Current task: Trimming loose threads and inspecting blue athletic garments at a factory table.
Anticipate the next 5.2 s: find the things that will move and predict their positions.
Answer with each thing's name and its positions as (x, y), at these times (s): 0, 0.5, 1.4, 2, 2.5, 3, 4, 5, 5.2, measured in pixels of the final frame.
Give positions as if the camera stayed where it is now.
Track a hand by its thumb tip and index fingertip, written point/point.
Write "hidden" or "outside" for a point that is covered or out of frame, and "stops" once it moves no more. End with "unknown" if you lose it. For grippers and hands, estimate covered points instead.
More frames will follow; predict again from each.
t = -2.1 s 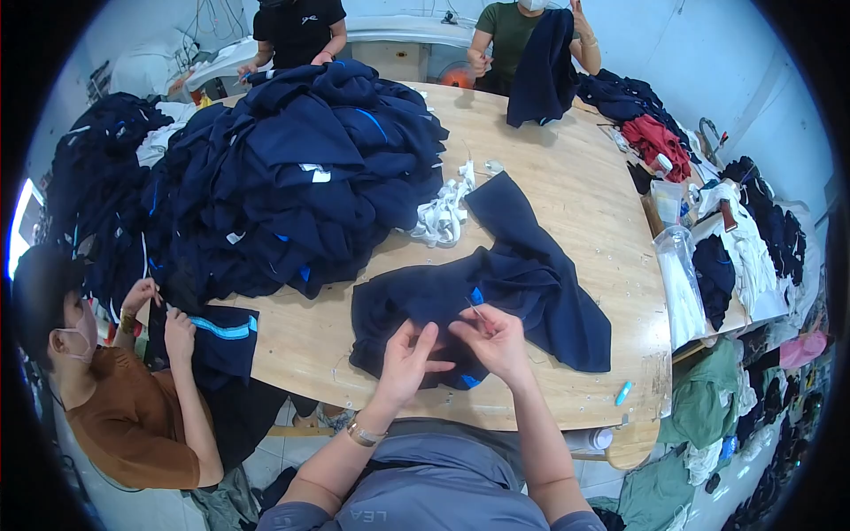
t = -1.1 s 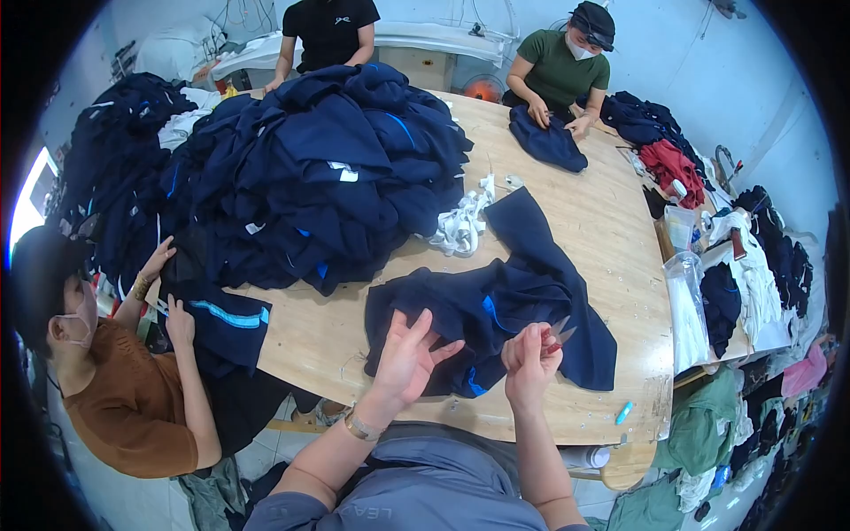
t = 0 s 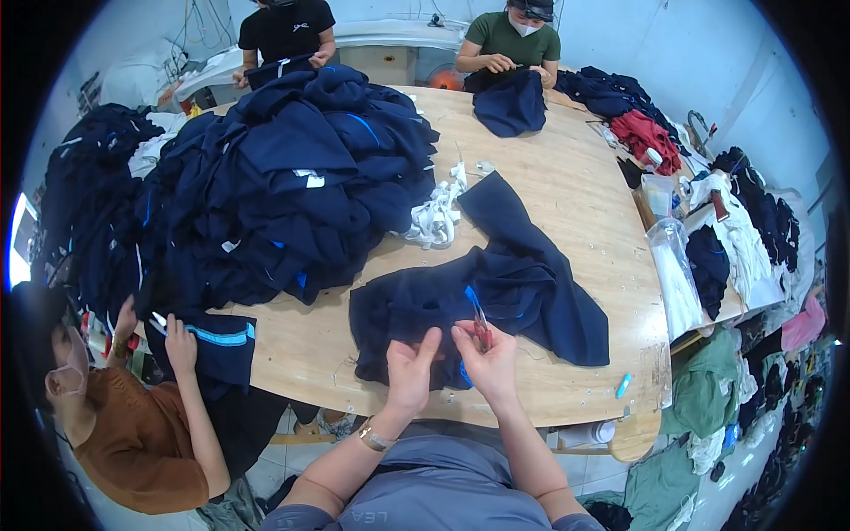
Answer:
red thread snips: (481, 329) (483, 337) (499, 326) (495, 323) (484, 330) (501, 337) (476, 342) (466, 406) (467, 388)
left hand: (432, 332)/(437, 320) (433, 331)/(437, 320) (437, 329)/(440, 317) (438, 329)/(443, 316) (437, 329)/(443, 320) (438, 326)/(453, 318) (430, 325)/(438, 316) (418, 319)/(440, 323) (423, 318)/(437, 323)
right hand: (457, 331)/(457, 330) (461, 337)/(461, 336) (475, 332)/(469, 337) (473, 329)/(471, 334) (462, 328)/(462, 338) (479, 351)/(474, 355) (459, 348)/(482, 343) (444, 403)/(452, 391) (469, 374)/(478, 364)

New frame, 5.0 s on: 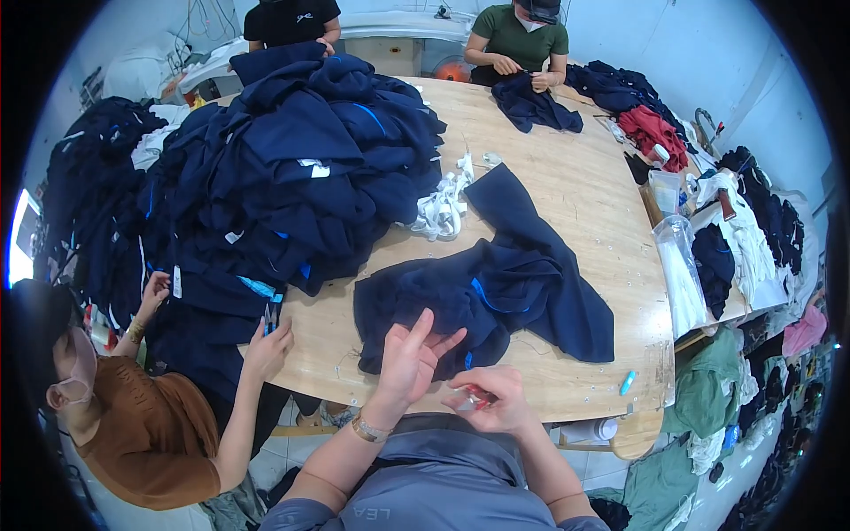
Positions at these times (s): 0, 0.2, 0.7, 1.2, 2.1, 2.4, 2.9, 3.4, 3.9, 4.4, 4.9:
red thread snips: (471, 401) (472, 383) (473, 342) (476, 341) (460, 368) (485, 384) (502, 367) (476, 345) (480, 342) (480, 339) (460, 364)
left hand: (424, 312)/(446, 316) (429, 311)/(443, 316) (432, 323)/(444, 324) (434, 328)/(443, 311) (434, 325)/(445, 320) (428, 317)/(438, 310) (418, 315)/(432, 303) (418, 316)/(431, 301) (420, 318)/(431, 302) (424, 320)/(434, 305) (450, 341)/(442, 318)
right hand: (449, 398)/(458, 385) (475, 368)/(485, 358) (458, 352)/(481, 344) (462, 346)/(484, 344) (459, 353)/(459, 339) (458, 364)/(470, 348) (469, 358)/(484, 346) (459, 353)/(482, 349) (462, 352)/(485, 348) (465, 346)/(482, 346) (472, 351)/(468, 329)

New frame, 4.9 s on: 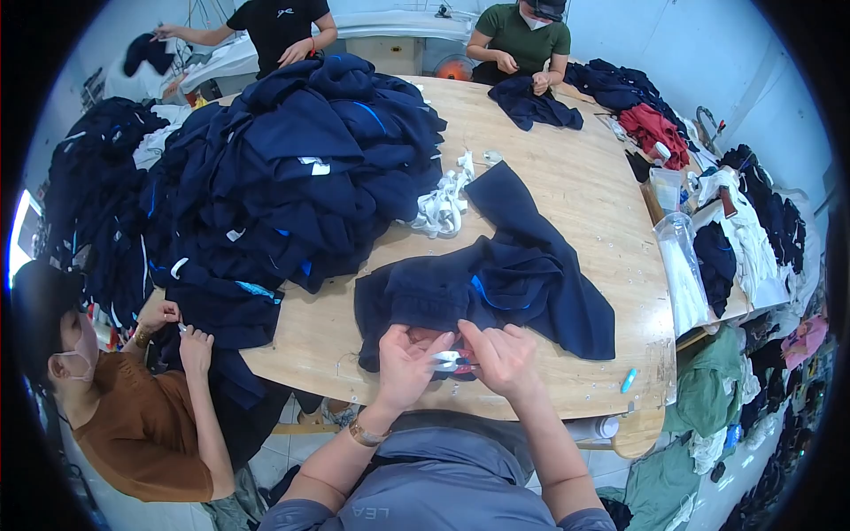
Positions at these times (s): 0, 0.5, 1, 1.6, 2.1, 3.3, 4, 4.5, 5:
red thread snips: (458, 361) (483, 355) (485, 350) (473, 363) (454, 371) (464, 358) (470, 332) stops
left hand: (448, 338)/(440, 314) (447, 339)/(440, 316) (446, 343)/(441, 321) (446, 347)/(442, 329) (443, 348)/(438, 329) (441, 337)/(442, 314) (421, 319)/(424, 304) (425, 323)/(428, 308) (430, 327)/(433, 308)
right hand: (470, 347)/(465, 326) (472, 334)/(476, 321) (476, 341)/(475, 330) (473, 353)/(471, 335) (468, 352)/(459, 336) (470, 339)/(460, 327) (457, 341)/(474, 339) stops

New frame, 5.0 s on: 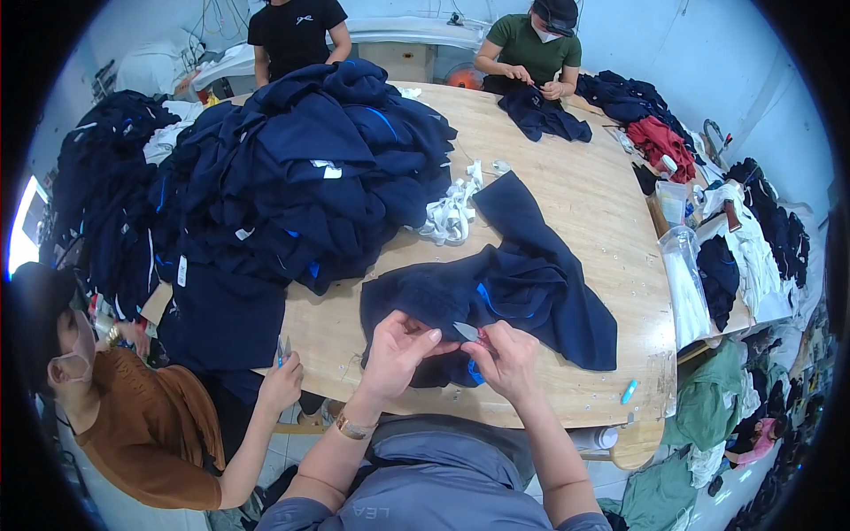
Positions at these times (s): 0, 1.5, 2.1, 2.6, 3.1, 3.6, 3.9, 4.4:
navy athletic shorts with blue trim: (458, 303) (458, 305) (458, 303) (457, 308) (453, 305) (450, 298) (481, 289) (479, 246)
red thread snips: (477, 337) (515, 315) (468, 339) (502, 302) (506, 320) (612, 285) (660, 216) (664, 166)
left hand: (436, 331)/(439, 313) (441, 333)/(439, 313) (436, 332)/(431, 311) (424, 325)/(429, 299) (425, 298)/(428, 279) (400, 257)/(393, 242) (400, 228)/(362, 236) (383, 129)/(350, 145)
right hand: (460, 348)/(482, 343) (485, 321)/(483, 324) (455, 346)/(472, 343) (477, 308)/(492, 313) (462, 330)/(488, 329) (582, 285)/(605, 270) (629, 224)/(649, 208) (634, 179)/(650, 167)

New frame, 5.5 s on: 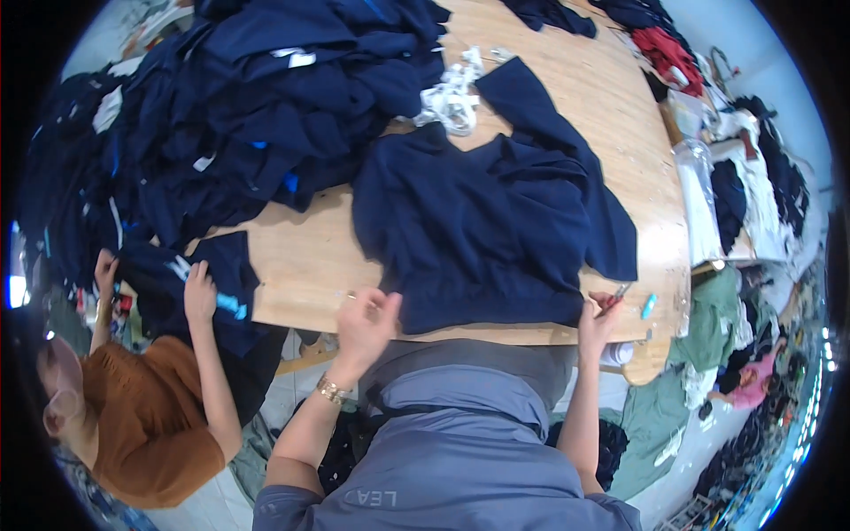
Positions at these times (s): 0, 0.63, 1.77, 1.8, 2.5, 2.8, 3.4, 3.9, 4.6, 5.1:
red thread snips: (614, 297) (505, 236) (428, 340) (434, 332) (511, 242) (512, 244) (540, 273) (533, 275) (476, 258) (541, 231)
left hand: (397, 301)/(382, 305) (403, 275)/(394, 268) (388, 190)/(367, 184) (393, 189)/(370, 180) (456, 297)/(444, 296) (465, 270)/(458, 264) (385, 281)/(363, 275) (422, 273)/(412, 268) (418, 312)/(411, 301) (441, 300)/(435, 274)
right hand: (587, 304)/(601, 294) (475, 244)/(496, 244) (426, 352)/(439, 333) (428, 348)/(443, 328) (486, 250)/(506, 253) (487, 255)/(505, 254) (524, 272)/(536, 278) (514, 280)/(531, 282) (480, 267)/(486, 260) (508, 248)/(525, 246)

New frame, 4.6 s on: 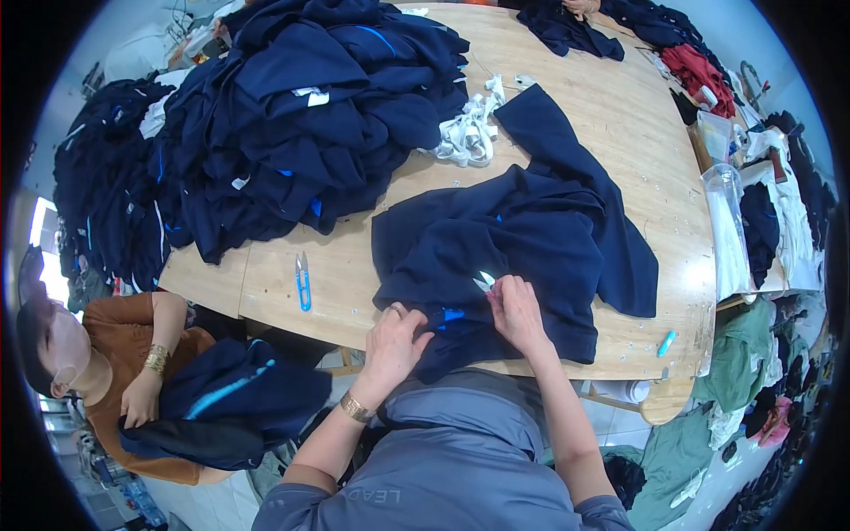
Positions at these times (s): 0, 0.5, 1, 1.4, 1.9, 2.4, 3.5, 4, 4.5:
red thread snips: (490, 289) (552, 266) (584, 262) (576, 262) (597, 247) hidden (536, 282) (554, 302) (603, 304)
left hand: (427, 336)/(421, 325) (448, 327)/(442, 302) (440, 266)/(443, 277) (424, 255)/(428, 268) (329, 225)/(324, 221) (481, 250)/(471, 238) (387, 290)/(385, 279) (388, 298)/(386, 289) (410, 313)/(413, 310)
right hand: (493, 298)/(499, 292) (518, 281)/(535, 280) (546, 276)/(566, 273) (539, 274)/(559, 273) (568, 248)/(587, 254) (510, 340)/(521, 336) (509, 290)/(526, 293) (536, 298)/(545, 298) (573, 300)/(588, 304)

